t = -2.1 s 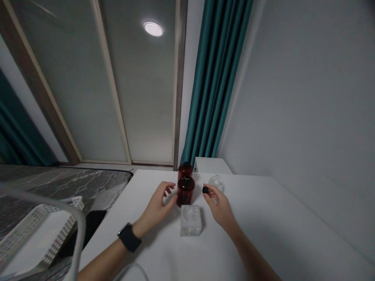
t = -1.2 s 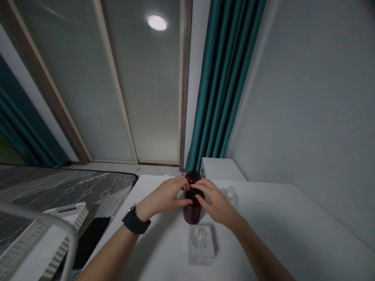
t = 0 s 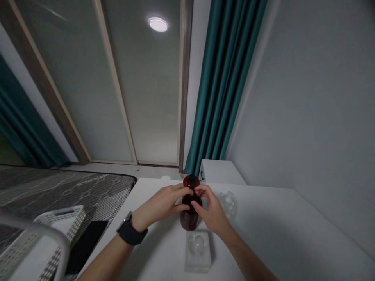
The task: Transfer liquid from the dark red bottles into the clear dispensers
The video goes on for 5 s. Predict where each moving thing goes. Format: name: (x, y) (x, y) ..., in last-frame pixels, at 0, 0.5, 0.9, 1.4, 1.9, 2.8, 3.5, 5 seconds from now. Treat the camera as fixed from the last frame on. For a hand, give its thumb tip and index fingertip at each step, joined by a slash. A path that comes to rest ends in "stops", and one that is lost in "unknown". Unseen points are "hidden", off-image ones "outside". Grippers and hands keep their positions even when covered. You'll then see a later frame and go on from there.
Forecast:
dark red bottle: (190, 215) (191, 215) (190, 216) (190, 216) (190, 216) (190, 216) (190, 216) (162, 203)
dark red bottle: (191, 182) (191, 182) (191, 182) (191, 182) (191, 182) (191, 182) (191, 182) (189, 192)
left hand: (190, 209)/(193, 197) (190, 208)/(195, 197) (190, 208)/(195, 198) (190, 208)/(194, 198) (190, 208)/(194, 199) (189, 209)/(194, 199) (190, 207)/(194, 198) (164, 189)/(163, 180)
right hand: (195, 201)/(195, 190) (195, 200)/(194, 185) (196, 201)/(194, 184) (197, 200)/(194, 184) (196, 201)/(193, 184) (195, 201)/(193, 184) (196, 201)/(193, 183) (188, 177)/(190, 175)

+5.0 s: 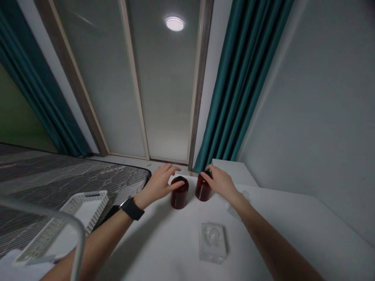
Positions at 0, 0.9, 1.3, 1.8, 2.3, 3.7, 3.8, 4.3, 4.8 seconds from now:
dark red bottle: (179, 194) (176, 184) (176, 184) (162, 177) (158, 172) stops
dark red bottle: (203, 187) (192, 189) (191, 189) (176, 181) (171, 174) stops
left hand: (182, 182)/(180, 173) (176, 174)/(181, 170) (176, 173)/(179, 171) (163, 167)/(165, 166) (157, 162)/(160, 160) (156, 160)/(161, 152) (158, 158)/(161, 150) (177, 167)/(182, 167) (212, 242)/(213, 221)
right hand: (203, 173)/(204, 172) (197, 179)/(189, 176) (194, 179)/(189, 176) (178, 172)/(175, 167) (173, 166)/(170, 162) (171, 165)/(173, 156) (173, 164)/(175, 155) (186, 176)/(185, 165) (217, 213)/(211, 201)

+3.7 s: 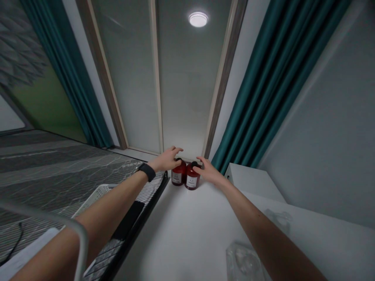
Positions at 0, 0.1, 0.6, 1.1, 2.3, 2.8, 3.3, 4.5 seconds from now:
clear square dispenser: (245, 263) (245, 263) (245, 263) (245, 265) (240, 223) (245, 211) (253, 212) (299, 216)
clear square dispenser: (277, 222) (277, 222) (277, 222) (277, 222) (277, 222) (277, 224) (273, 220) (325, 226)
left hand: (179, 161)/(183, 152) (181, 159)/(184, 151) (204, 172)/(208, 172) (249, 269)/(246, 242) (234, 228)/(245, 209) (245, 217)/(245, 197) (252, 217)/(252, 201) (300, 225)/(297, 210)
right hand: (194, 167)/(195, 158) (196, 167)/(197, 157) (212, 183)/(210, 170) (251, 232)/(242, 216) (271, 254)/(260, 236) (283, 234)/(286, 215) (280, 230)/(274, 209) (330, 237)/(327, 220)

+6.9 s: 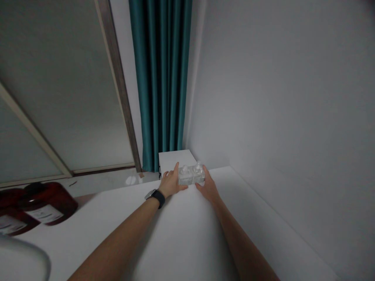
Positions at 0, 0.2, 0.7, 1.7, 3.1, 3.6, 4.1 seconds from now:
left hand: (186, 187)/(178, 164) (185, 188)/(176, 162) (178, 188)/(172, 172) (77, 267)/(88, 252) outside/(94, 280) outside outside
right hand: (197, 183)/(203, 165) (198, 182)/(206, 165) (201, 186)/(207, 171) (122, 242)/(113, 229) outside/(91, 279) outside outside

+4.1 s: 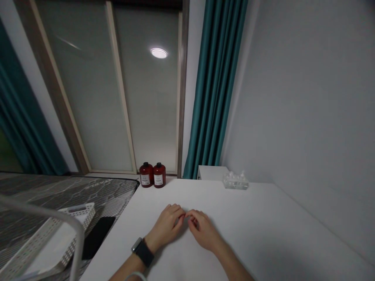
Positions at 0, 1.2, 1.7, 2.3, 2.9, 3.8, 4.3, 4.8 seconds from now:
dark red bottle: (146, 176) (146, 176) (146, 176) (146, 176) (147, 177) (158, 202) stops
dark red bottle: (159, 176) (159, 176) (159, 176) (159, 176) (160, 180) (175, 207) (177, 202) (175, 195)
left hand: (182, 215)/(185, 221) (169, 213)/(174, 209) (156, 201)/(159, 201) (146, 197)/(149, 195) (143, 196)/(146, 194) (160, 199)/(156, 186) stops
right hand: (191, 222)/(184, 220) (190, 225)/(183, 217) (183, 230)/(175, 228) (162, 182)/(158, 178) (146, 169)/(142, 166) (159, 191)/(153, 186) (166, 179)/(166, 166) (179, 180)/(178, 171)

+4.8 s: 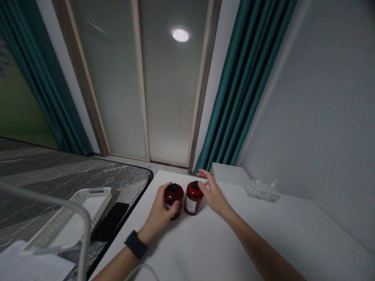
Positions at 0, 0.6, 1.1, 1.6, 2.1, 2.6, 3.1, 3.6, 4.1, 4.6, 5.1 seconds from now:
dark red bottle: (173, 201) (167, 195) (169, 198) (193, 217) (199, 211) (206, 213) stops
dark red bottle: (193, 198) (182, 183) stops
clear square dispenser: (255, 189) (255, 189) (255, 189) (255, 189) (255, 189) (255, 189) (255, 189) (255, 189) (252, 188) (245, 194) (237, 204)
clear square dispenser: (271, 193) (271, 193) (271, 193) (271, 193) (271, 193) (271, 193) (271, 193) (273, 188) (270, 186) (263, 193) (255, 203)
left hand: (175, 200)/(172, 184) (170, 196)/(166, 181) (171, 197)/(168, 182) (196, 221)/(192, 198) (200, 217)/(197, 193) (202, 223)/(210, 202) (205, 224)/(206, 200) (205, 221)/(202, 197) stops
right hand: (199, 182)/(198, 171) (183, 179)/(184, 169) (191, 179)/(189, 169) (209, 226)/(203, 209) (215, 221)/(211, 205) (224, 219)/(218, 208) (226, 215)/(220, 208) (259, 186)/(267, 185) (260, 179)/(266, 179) (248, 183)/(253, 184) (238, 196)/(244, 195)

